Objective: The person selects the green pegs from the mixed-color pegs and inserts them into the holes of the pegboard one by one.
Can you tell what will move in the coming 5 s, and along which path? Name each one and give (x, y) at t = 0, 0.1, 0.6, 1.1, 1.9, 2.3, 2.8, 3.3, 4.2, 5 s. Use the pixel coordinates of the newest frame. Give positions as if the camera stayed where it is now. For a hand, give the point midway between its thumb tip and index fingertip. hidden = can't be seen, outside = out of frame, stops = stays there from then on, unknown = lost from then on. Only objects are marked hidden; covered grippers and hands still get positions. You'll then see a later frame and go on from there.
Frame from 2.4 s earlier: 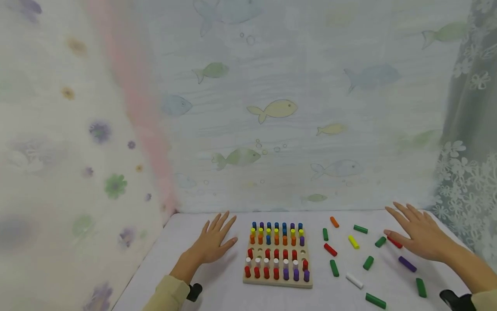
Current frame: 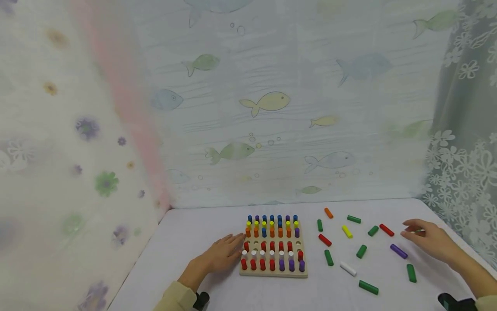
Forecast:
green wooden peg: (373, 231) (373, 231) (373, 231) (373, 231) (373, 231) (372, 230) (371, 233) (370, 234) (364, 233) (346, 231)
right hand: (399, 228) (397, 228) (390, 229) (381, 228) (374, 230) (371, 229) (368, 231) (367, 231) (361, 228) (345, 226)

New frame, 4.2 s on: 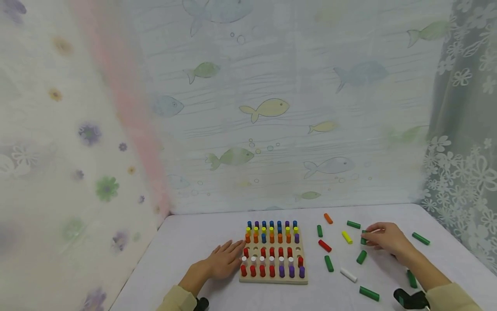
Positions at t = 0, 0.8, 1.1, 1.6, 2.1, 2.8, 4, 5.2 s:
green wooden peg: (363, 238) (346, 235) (342, 234) (333, 235) (318, 234) (294, 236) (269, 237) (250, 242)
right hand: (361, 233) (345, 231) (341, 231) (331, 231) (317, 230) (292, 233) (267, 234) (246, 239)

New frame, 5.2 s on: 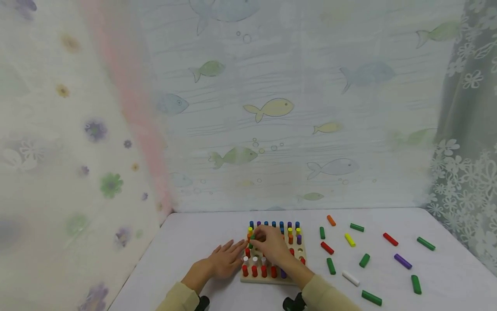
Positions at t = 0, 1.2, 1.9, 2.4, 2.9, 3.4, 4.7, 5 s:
right hand: (248, 239) (246, 243) (245, 243) (248, 242) (261, 238) (280, 233) (335, 232) (349, 231)

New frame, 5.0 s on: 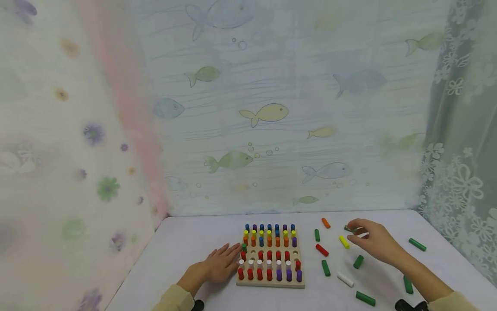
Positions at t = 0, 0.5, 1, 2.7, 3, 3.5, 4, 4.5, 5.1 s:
green wooden peg: (418, 244) hidden hidden hidden hidden hidden (391, 236) (375, 234) (355, 230)
right hand: (343, 233) (365, 231) (392, 230) unknown

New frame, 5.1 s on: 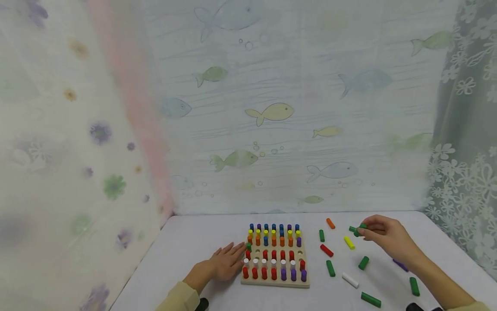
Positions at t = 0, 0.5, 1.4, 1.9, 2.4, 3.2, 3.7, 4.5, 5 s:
green wooden peg: (360, 230) (342, 229) (322, 230) (314, 232) (303, 235) (288, 238) (276, 239) (259, 242) (258, 245)
right hand: (356, 228) (338, 227) (319, 229) (310, 232) (300, 233) (283, 237) (271, 239) (255, 239) (253, 242)

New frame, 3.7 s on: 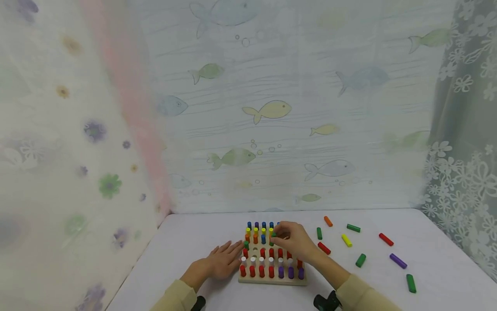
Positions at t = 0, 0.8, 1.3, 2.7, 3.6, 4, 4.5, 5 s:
green wooden peg: (273, 238) (256, 240) (255, 243) stops
right hand: (268, 237) (253, 238) (250, 241) (250, 244) (250, 244) (254, 241) (265, 238) (280, 235)

